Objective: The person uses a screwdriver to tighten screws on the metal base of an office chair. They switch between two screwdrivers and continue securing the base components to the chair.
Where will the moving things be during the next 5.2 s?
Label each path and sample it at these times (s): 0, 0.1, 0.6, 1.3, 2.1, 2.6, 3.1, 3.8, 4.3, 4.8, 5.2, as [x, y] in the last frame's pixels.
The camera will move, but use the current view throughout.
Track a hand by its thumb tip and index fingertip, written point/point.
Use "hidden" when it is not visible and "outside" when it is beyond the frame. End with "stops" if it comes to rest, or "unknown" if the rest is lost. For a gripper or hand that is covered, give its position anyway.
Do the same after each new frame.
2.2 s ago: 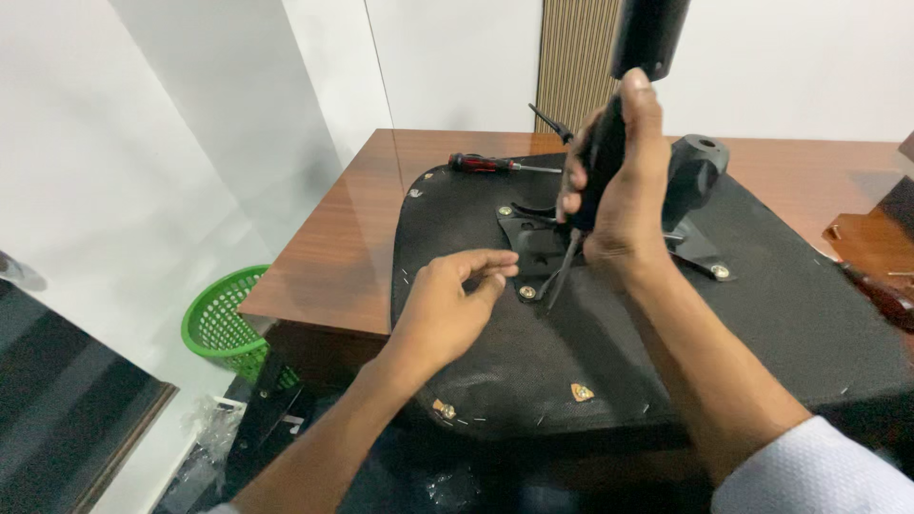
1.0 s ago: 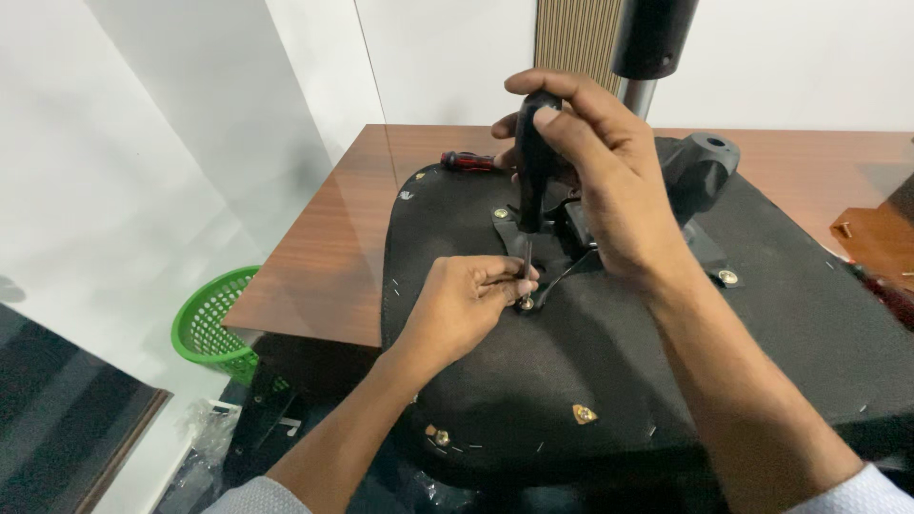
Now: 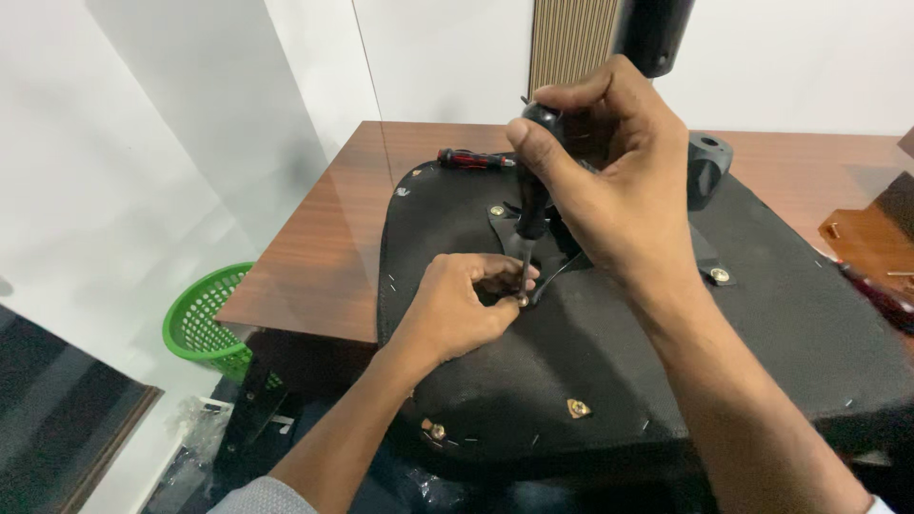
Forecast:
black-handled screwdriver: [533, 203] [540, 206] [534, 207] [533, 206] [526, 204] [536, 202] [539, 203] [539, 197] [550, 202] [535, 215] [556, 198]
right hand: [517, 130]/[547, 111] [510, 137]/[550, 112] [534, 126]/[553, 119] [511, 126]/[544, 118] [510, 153]/[530, 116] [515, 161]/[523, 97] [527, 173]/[533, 100] [522, 174]/[536, 103] [549, 176]/[548, 100] [530, 184]/[525, 106] [545, 160]/[552, 97]

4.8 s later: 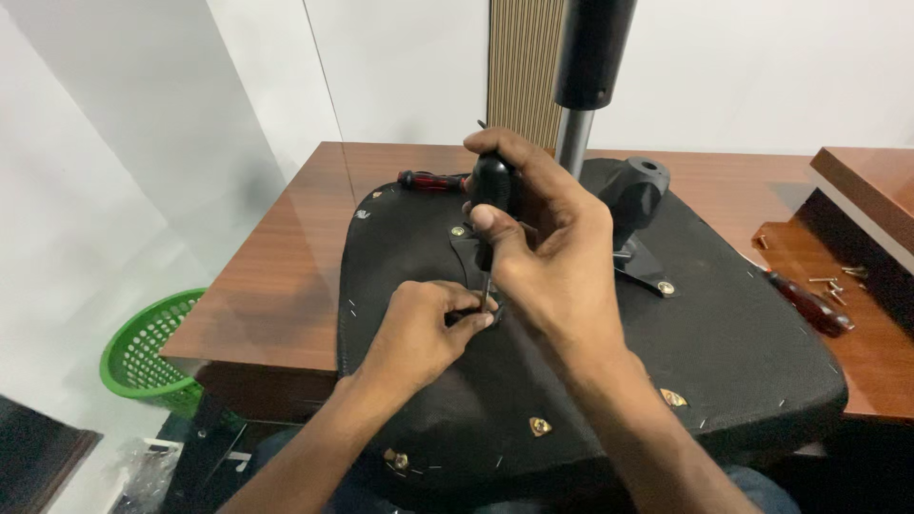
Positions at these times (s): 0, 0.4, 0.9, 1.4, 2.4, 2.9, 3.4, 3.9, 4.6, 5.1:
black-handled screwdriver: [487, 240] [507, 224] [496, 229] [493, 232] [492, 231] [488, 199] [544, 239] [679, 376] [645, 378] [636, 374]
left hand: [488, 323]/[491, 311] [489, 317]/[494, 306] [490, 310]/[490, 302] [482, 310]/[490, 301] [486, 309]/[491, 296] [483, 313]/[484, 306] [492, 313]/[493, 303] [587, 309]/[581, 289] [610, 313]/[615, 317] [606, 311]/[612, 311]
right hand: [478, 212]/[470, 141] [491, 190]/[495, 131] [488, 202]/[476, 137] [472, 197]/[474, 136] [477, 191]/[483, 130] [478, 208]/[465, 141] [568, 194]/[586, 146] [676, 369]/[685, 403] [647, 366]/[644, 398] [620, 396]/[666, 411]

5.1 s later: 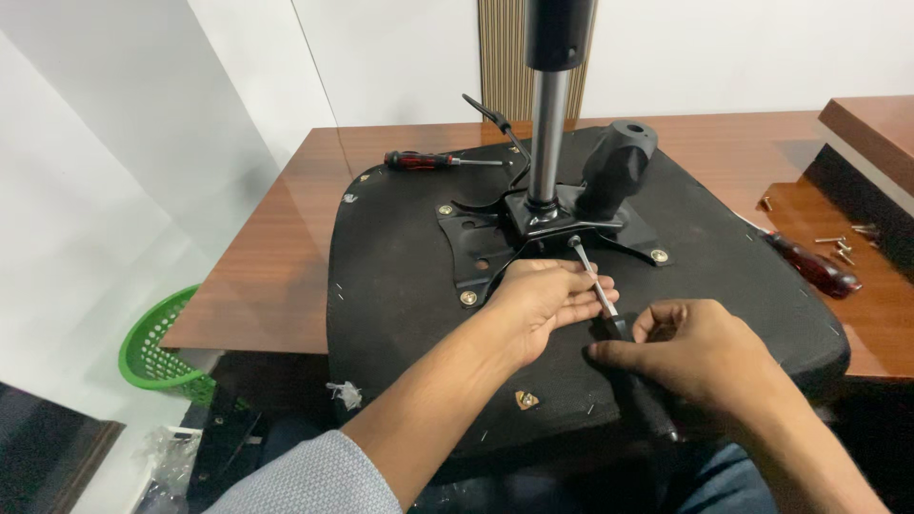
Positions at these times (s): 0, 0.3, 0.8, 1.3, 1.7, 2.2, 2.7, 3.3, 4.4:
black-handled screwdriver: [623, 336] [635, 335] [545, 303] [529, 303] [544, 301] [544, 339] [425, 280] [432, 278] [432, 278]
large dark red screwdriver: [797, 257] [797, 257] [797, 257] [786, 232] [750, 261] [654, 303] [619, 313] [620, 306] [629, 310]
left hand: [589, 274]/[595, 274] [594, 274]/[595, 277] [490, 285]/[477, 269] [475, 296]/[459, 299] [523, 298]/[512, 285] [537, 356]/[575, 326] [412, 322]/[458, 302] [588, 283]/[594, 291] [627, 279]/[621, 290]
right hand: [603, 356]/[649, 369] [610, 351]/[644, 365] [768, 230]/[783, 224] [773, 241]/[801, 234] [732, 250]/[713, 247] [647, 301]/[638, 306] [621, 322]/[630, 324] [619, 313]/[626, 319] [636, 290]/[617, 322]

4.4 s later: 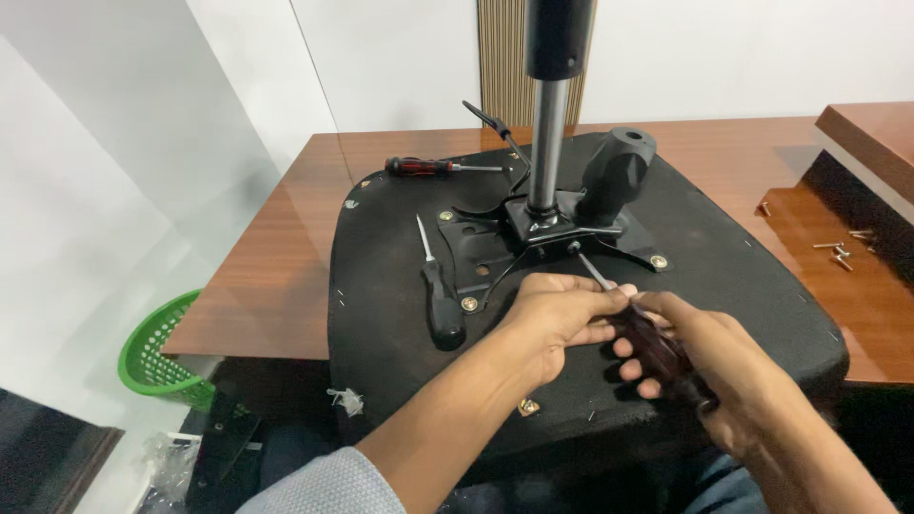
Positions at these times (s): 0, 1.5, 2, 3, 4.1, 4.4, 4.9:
large dark red screwdriver: [634, 323] [672, 308] [676, 306] [654, 313] [655, 294] [658, 292] [667, 285]
left hand: [630, 286]/[623, 296] [617, 347]/[596, 290] [640, 372]/[658, 354] [612, 321]/[645, 291] [616, 302]/[656, 271] [632, 292]/[664, 264] [629, 287]/[661, 256]
right hand: [638, 297]/[619, 329] [671, 285]/[650, 315] [667, 282]/[656, 308] [652, 330]/[671, 344] [646, 306]/[675, 291] [649, 302]/[699, 288] [655, 296]/[705, 299]

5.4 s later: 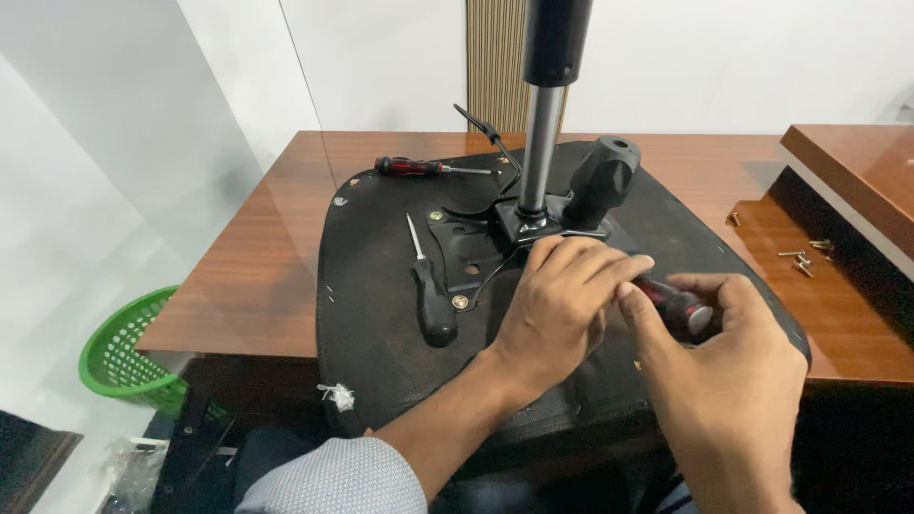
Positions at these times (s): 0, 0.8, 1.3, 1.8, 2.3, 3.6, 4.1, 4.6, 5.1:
left hand: [619, 287]/[639, 258] [621, 291]/[644, 261] [622, 292]/[646, 259] [618, 299]/[654, 259] [628, 294]/[659, 253] [623, 286]/[634, 252] [618, 286]/[636, 248] stops
right hand: [634, 298]/[685, 306] [646, 304]/[684, 288] [653, 306]/[685, 287] [643, 298]/[681, 281] [642, 292]/[678, 275] [643, 294]/[687, 286] [640, 288]/[668, 282] stops

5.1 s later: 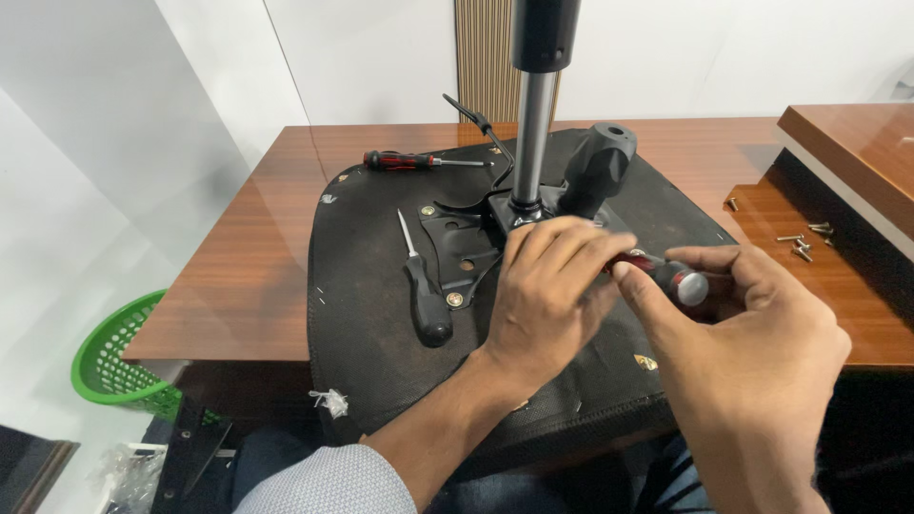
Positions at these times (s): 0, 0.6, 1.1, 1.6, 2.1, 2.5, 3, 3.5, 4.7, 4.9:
large dark red screwdriver: [637, 263] [637, 265] [622, 252] [626, 251] [630, 252] [624, 241] [626, 244] [621, 243] [633, 250] [636, 261]
left hand: [623, 274]/[628, 232] [614, 267]/[632, 234] [607, 264]/[612, 232] [609, 262]/[612, 230] [620, 282]/[625, 229] [612, 260]/[622, 212] [609, 259]/[620, 214] [604, 260]/[618, 214] [620, 275]/[624, 229] [616, 265]/[635, 223]
right hand: [636, 279]/[670, 277] [631, 280]/[669, 272] [627, 274]/[670, 259] [635, 277]/[678, 270] [637, 271]/[672, 257] [635, 269]/[665, 247] [637, 274]/[661, 249] [632, 278]/[659, 251] [637, 271]/[674, 279] [621, 279]/[670, 256]

